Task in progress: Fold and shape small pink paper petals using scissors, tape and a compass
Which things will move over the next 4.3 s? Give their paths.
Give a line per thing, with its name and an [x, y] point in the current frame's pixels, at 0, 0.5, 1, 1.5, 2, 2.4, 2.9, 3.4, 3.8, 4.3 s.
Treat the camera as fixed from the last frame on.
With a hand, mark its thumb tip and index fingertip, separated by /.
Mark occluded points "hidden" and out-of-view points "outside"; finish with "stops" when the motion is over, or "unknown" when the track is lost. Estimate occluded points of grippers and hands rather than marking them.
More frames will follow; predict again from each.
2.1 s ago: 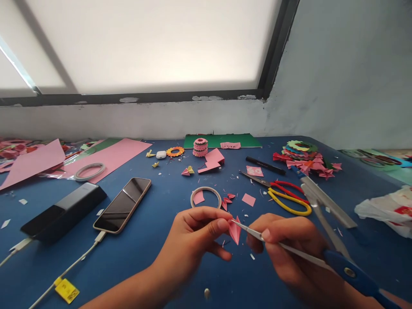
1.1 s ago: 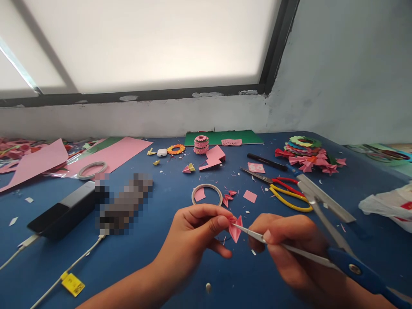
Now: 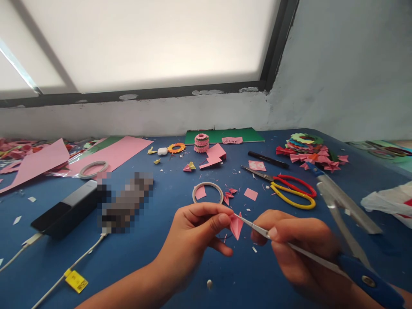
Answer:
folded pink paper petal: [236, 227] [239, 220] [239, 223] [239, 222] [240, 228] [241, 230] [243, 233] [242, 228] [244, 230] [247, 234]
blue and silver drawing compass: [343, 255] [336, 259] [336, 245] [337, 252] [339, 230] [342, 233] [338, 224] [349, 240] [347, 242] [343, 229]
left hand: [234, 214]/[238, 216] [235, 211]/[241, 213] [236, 214]/[242, 215] [236, 213]/[241, 214] [238, 217]/[244, 221] [238, 217]/[245, 221] [239, 222]/[242, 221] [238, 220]/[241, 219] [240, 222]/[244, 221] [245, 225]/[248, 225]
right hand: [268, 241]/[276, 246] [265, 237]/[262, 241] [267, 237]/[274, 242] [266, 238]/[269, 243] [276, 233]/[281, 237] [281, 237]/[281, 240] [284, 227]/[285, 234] [277, 234]/[280, 240] [276, 239]/[281, 246] [279, 228]/[279, 224]

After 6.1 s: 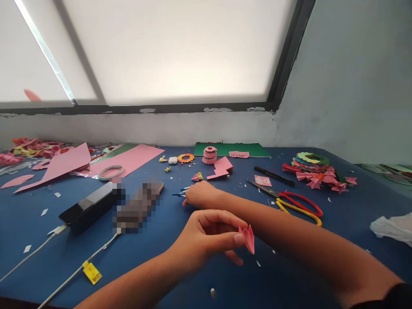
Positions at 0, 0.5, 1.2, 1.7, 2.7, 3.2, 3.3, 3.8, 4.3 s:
folded pink paper petal: [248, 238] [238, 221] [250, 236] [252, 238] [254, 241] [248, 231] [249, 231] [250, 234] [250, 237]
left hand: [249, 239]/[249, 230] [237, 223]/[235, 216] [245, 239]/[250, 238] [249, 246]/[256, 240] [248, 246]/[249, 244] [242, 243]/[256, 242] [243, 239]/[252, 239] [251, 236]/[247, 238] [253, 242]/[251, 242]

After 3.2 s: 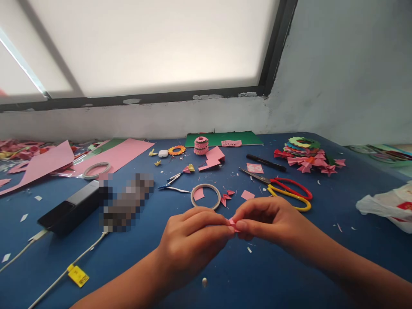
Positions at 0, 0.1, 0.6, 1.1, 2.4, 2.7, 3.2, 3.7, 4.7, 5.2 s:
folded pink paper petal: [233, 225] [234, 225] [235, 228] [235, 231] [233, 217] [232, 214] [231, 213] [230, 214] [225, 209] [222, 206]
scissors with red and yellow handles: [277, 187] [277, 187] [277, 187] [277, 187] [277, 187] [277, 187] [277, 187] [277, 187] [278, 187] [287, 182]
left hand: [228, 237]/[240, 236] [228, 233]/[237, 233] [236, 229]/[232, 232] [238, 236]/[236, 236] [234, 222]/[227, 218] [234, 218]/[226, 218] [233, 217]/[230, 218] [233, 218]/[231, 216] [227, 212]/[225, 209] [221, 210]/[222, 205]
right hand: [234, 226]/[231, 228] [235, 226]/[232, 228] [238, 231]/[234, 234] [238, 233]/[233, 234] [235, 217]/[230, 217] [234, 221]/[231, 219] [234, 220]/[228, 214] [233, 221]/[227, 214] [284, 191]/[286, 192] [281, 192]/[283, 183]

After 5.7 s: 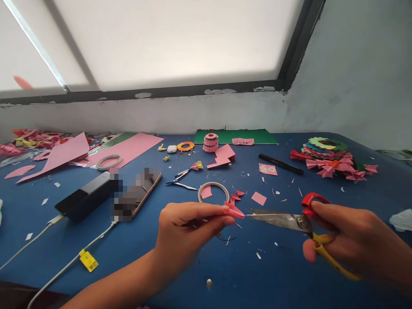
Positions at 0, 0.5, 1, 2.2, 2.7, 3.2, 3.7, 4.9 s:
scissors with red and yellow handles: [306, 226] [304, 228] [303, 228] [297, 230] stops
left hand: [230, 221]/[240, 213] [228, 223]/[237, 216] [229, 224]/[236, 218] [227, 224]/[234, 217] [226, 226]/[234, 220] [228, 227]/[238, 219] [228, 224]/[233, 214] [229, 221]/[229, 208]
right hand: [295, 242]/[318, 231] [294, 242]/[315, 231] [292, 237]/[317, 233] [285, 238]/[307, 234] [284, 240]/[304, 234] [286, 236]/[307, 235] [283, 240]/[310, 240] [281, 244]/[303, 234]

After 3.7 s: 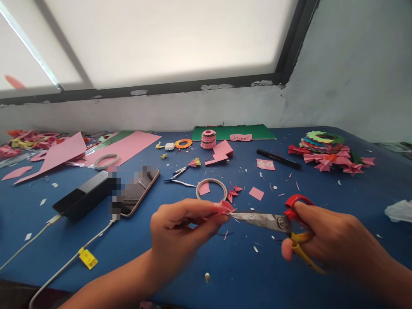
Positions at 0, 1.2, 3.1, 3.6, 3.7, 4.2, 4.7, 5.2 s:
left hand: [222, 220]/[226, 210] [223, 217]/[221, 204] [221, 217]/[220, 210] [221, 219]/[220, 208] [222, 219]/[221, 209] [220, 220]/[222, 215] [219, 216]/[228, 221] [222, 218]/[230, 221]
right hand: [277, 234]/[305, 233] [276, 238]/[297, 227] unknown

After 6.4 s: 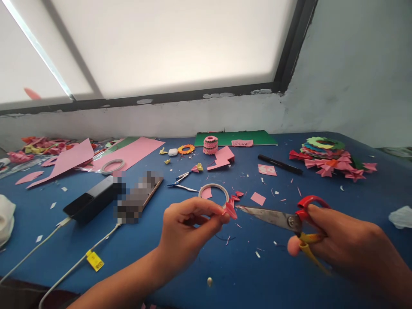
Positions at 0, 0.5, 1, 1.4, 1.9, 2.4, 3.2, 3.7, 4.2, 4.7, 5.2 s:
folded pink paper petal: [230, 209] [232, 241] [232, 241] [232, 241] [232, 241] [232, 241] [232, 241] [233, 240] [238, 233] stops
scissors with red and yellow handles: [299, 224] [286, 223] [285, 217] [289, 202] [290, 196] [294, 192] [298, 198] stops
left hand: [226, 217]/[228, 219] [234, 222]/[232, 213] [216, 202]/[220, 208] [222, 210]/[218, 223] [187, 210]/[193, 211] [184, 215]/[174, 228] [218, 223]/[209, 224] [225, 234]/[207, 229] [193, 208]/[192, 214] [193, 208]/[192, 214] [188, 211]/[191, 215]
right hand: [290, 232]/[306, 228] [280, 228]/[299, 218] [284, 222]/[306, 212] [284, 217]/[305, 207] [289, 201]/[298, 200] [293, 195]/[300, 195] [251, 248]/[243, 239] [234, 239]/[232, 241] [238, 234]/[238, 236] [239, 235]/[238, 237] [240, 237]/[239, 239]

